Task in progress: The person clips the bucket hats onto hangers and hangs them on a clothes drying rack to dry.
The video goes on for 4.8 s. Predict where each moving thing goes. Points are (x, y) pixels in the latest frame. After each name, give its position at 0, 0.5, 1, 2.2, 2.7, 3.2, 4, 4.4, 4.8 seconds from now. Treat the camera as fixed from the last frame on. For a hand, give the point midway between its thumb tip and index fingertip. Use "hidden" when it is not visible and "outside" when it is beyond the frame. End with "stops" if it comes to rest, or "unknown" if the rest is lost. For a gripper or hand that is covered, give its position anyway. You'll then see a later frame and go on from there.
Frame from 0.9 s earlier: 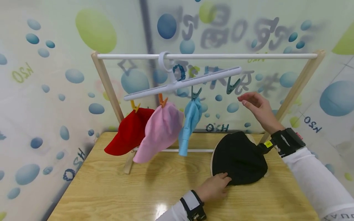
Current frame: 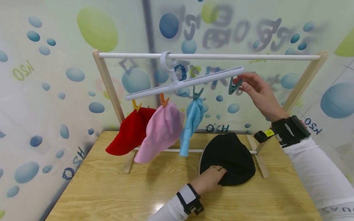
black bucket hat: (227, 159) (223, 159) (215, 159) (216, 145) (212, 140) (211, 137) (212, 135) (212, 132) (215, 131)
white hanger with colored clips: (182, 84) (182, 85) (180, 85) (178, 87) (176, 87) stops
left hand: (222, 180) (217, 181) (211, 177) (207, 150) (201, 137) (200, 133) (197, 130) (196, 127) (198, 125)
right hand: (238, 81) (236, 84) (236, 88) (231, 95) (228, 95) (227, 96) (224, 102) stops

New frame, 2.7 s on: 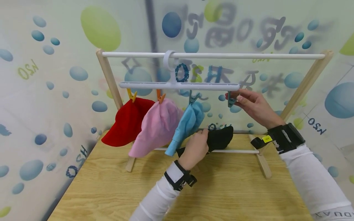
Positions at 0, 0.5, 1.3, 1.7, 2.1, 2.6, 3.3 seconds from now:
black bucket hat: (215, 139) (213, 137) (215, 135) (215, 132) (218, 130) (221, 129) (233, 132)
white hanger with colored clips: (179, 86) (178, 86) (177, 86) (178, 86) (177, 86) (177, 86) (190, 86)
left hand: (203, 136) (202, 132) (199, 129) (198, 126) (200, 124) (206, 127) (211, 135)
right hand: (231, 94) (230, 96) (226, 101) (225, 101) (226, 99) (231, 98) (245, 95)

